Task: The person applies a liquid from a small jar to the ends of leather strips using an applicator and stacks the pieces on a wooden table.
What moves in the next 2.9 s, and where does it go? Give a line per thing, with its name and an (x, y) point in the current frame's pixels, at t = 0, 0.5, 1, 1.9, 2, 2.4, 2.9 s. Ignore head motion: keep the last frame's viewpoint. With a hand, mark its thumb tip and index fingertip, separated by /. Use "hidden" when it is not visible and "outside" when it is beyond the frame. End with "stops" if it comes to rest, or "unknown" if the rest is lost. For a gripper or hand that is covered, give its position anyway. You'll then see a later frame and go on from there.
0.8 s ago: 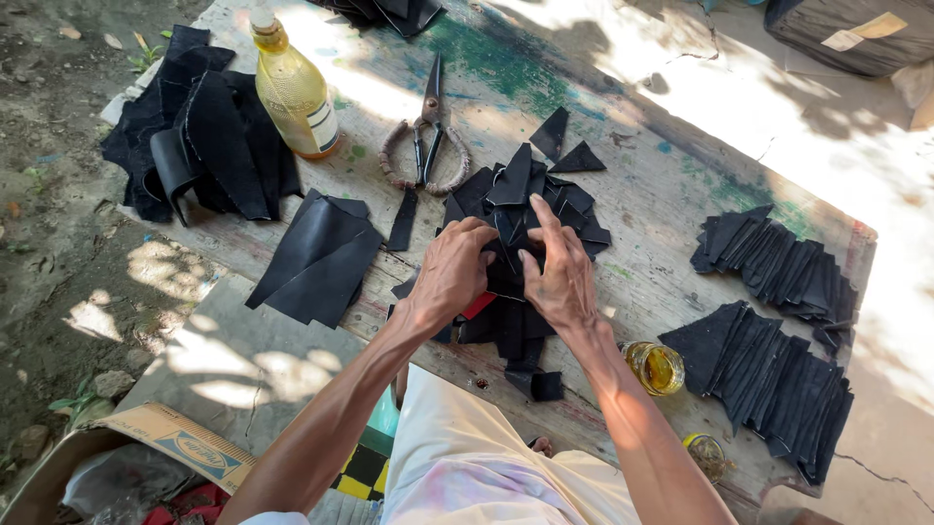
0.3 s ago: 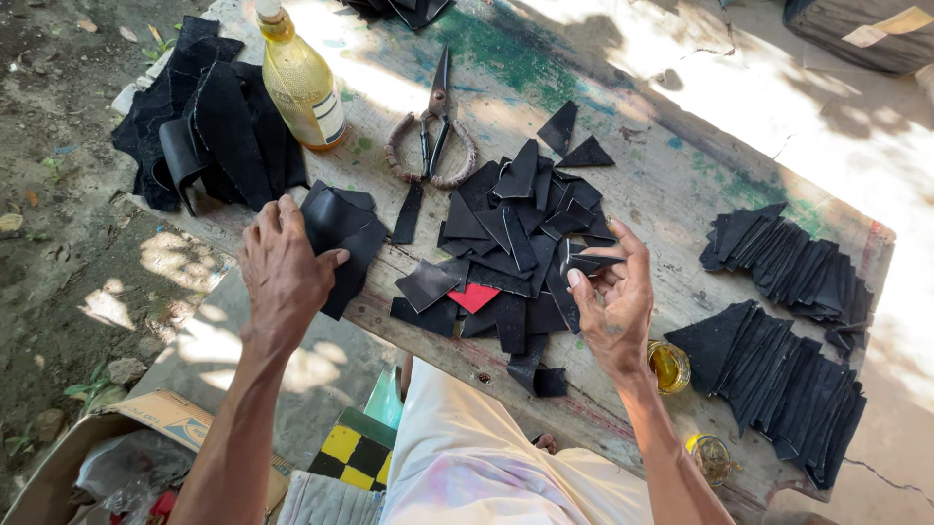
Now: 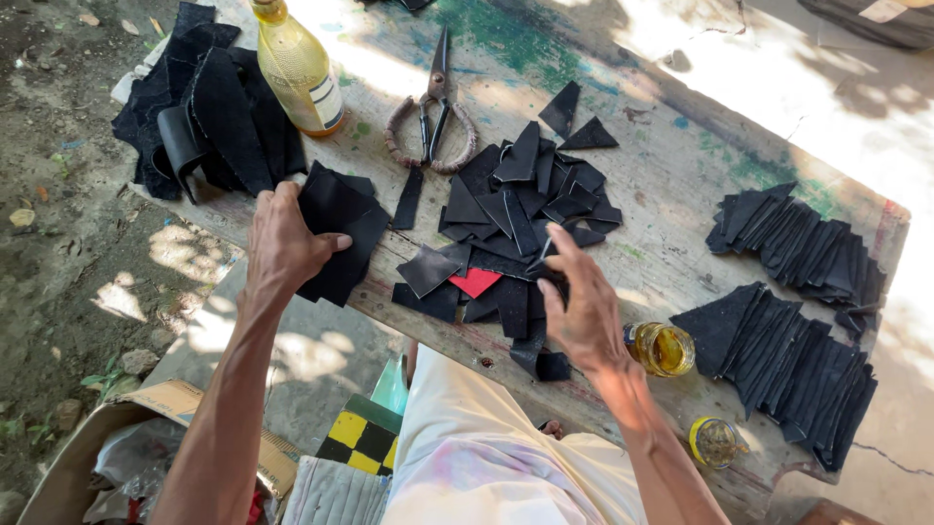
stack of large black leather pieces: (339, 233) (475, 283) (518, 273) (518, 298) (518, 297) (500, 293) (439, 255)
left hand: (350, 240)/(302, 190) (458, 272)/(462, 247) (417, 240)/(436, 250) (470, 253)/(480, 269) (471, 256)/(486, 269) (476, 280)/(482, 252) (412, 244)/(414, 210)
right hand: (539, 285)/(554, 227) (499, 294)/(569, 231) (618, 276)/(670, 227) (564, 288)/(625, 238) (564, 286)/(619, 238) (559, 287)/(615, 242) (487, 331)/(536, 281)

